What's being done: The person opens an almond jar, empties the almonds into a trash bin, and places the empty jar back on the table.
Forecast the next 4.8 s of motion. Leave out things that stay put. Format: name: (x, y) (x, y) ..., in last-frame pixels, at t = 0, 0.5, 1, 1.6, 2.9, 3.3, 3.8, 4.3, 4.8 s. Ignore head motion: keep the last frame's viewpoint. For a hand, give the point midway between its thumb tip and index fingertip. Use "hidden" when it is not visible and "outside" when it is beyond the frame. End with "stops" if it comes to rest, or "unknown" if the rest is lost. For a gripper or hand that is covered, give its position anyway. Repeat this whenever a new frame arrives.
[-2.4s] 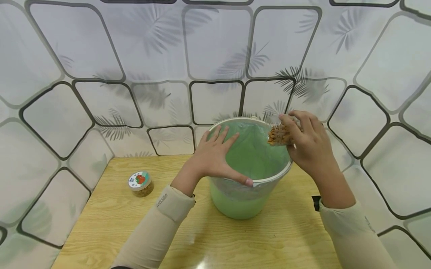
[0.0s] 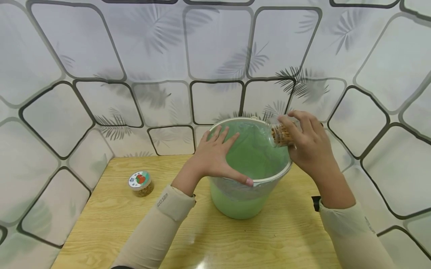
clear plastic almond jar: (284, 131) (283, 132) (283, 132) (282, 132) (280, 133) (279, 134) (277, 135) (275, 136) (274, 138)
right hand: (288, 128) (289, 129) (289, 128) (289, 129) (284, 129) (285, 130) (278, 130) (279, 131) (279, 133)

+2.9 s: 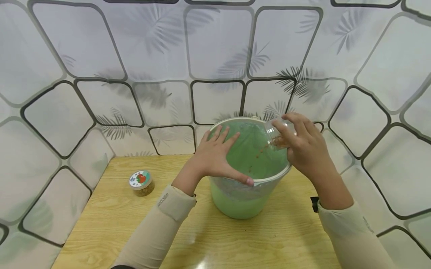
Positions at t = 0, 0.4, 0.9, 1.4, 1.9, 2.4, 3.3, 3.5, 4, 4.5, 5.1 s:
clear plastic almond jar: (280, 133) (279, 134) (278, 135) (276, 136) (274, 137) (272, 137) (271, 137) (272, 136) (281, 134) (286, 131) (288, 133)
right hand: (284, 129) (285, 130) (278, 130) (279, 131) (280, 133) (278, 133) (276, 133) (278, 132) (285, 130) stops

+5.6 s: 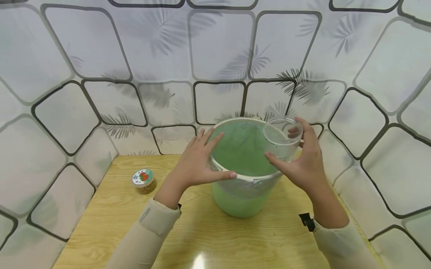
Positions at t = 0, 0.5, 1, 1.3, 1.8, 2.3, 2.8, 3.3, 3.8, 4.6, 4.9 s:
clear plastic almond jar: (282, 140) (275, 146) (264, 153) (255, 160) (243, 173) (234, 184) (223, 197) (213, 204) (207, 209) (203, 215) (201, 217)
right hand: (280, 137) (272, 143) (261, 151) (253, 158) (240, 170) (231, 180) (221, 194) (211, 202) (204, 207) (201, 212) (199, 213)

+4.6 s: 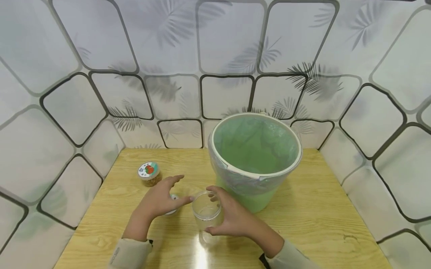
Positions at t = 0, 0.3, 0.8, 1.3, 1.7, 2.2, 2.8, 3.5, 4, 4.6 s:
left hand: (188, 186) (186, 186) (184, 186) (184, 185) (183, 187) (181, 187) (177, 187) (172, 184) (170, 184) (166, 181)
right hand: (206, 208) (204, 208) (204, 211) (205, 213) (206, 214) (207, 213) (197, 209) (187, 200) (178, 197) (169, 193)

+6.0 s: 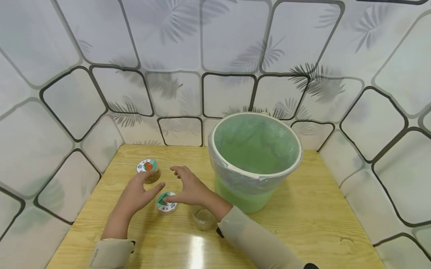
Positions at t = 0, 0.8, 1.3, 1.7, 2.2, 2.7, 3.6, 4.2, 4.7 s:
left hand: (161, 176) (162, 175) (160, 175) (158, 173) (157, 171) (156, 171) (156, 170) (156, 168) (155, 166)
right hand: (167, 183) (166, 178) (167, 178) (167, 178) (164, 177) stops

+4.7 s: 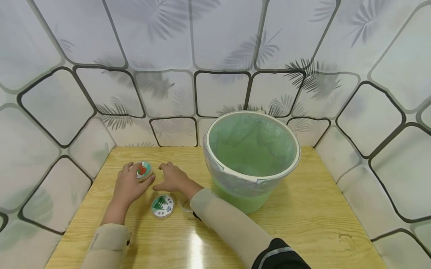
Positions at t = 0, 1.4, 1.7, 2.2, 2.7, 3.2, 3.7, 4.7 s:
nut jar with orange-pictured lid: (143, 173) (143, 173) (143, 172) (144, 172) (147, 174) (154, 173) stops
left hand: (148, 169) (148, 166) (148, 167) (148, 167) (149, 168) (154, 164) stops

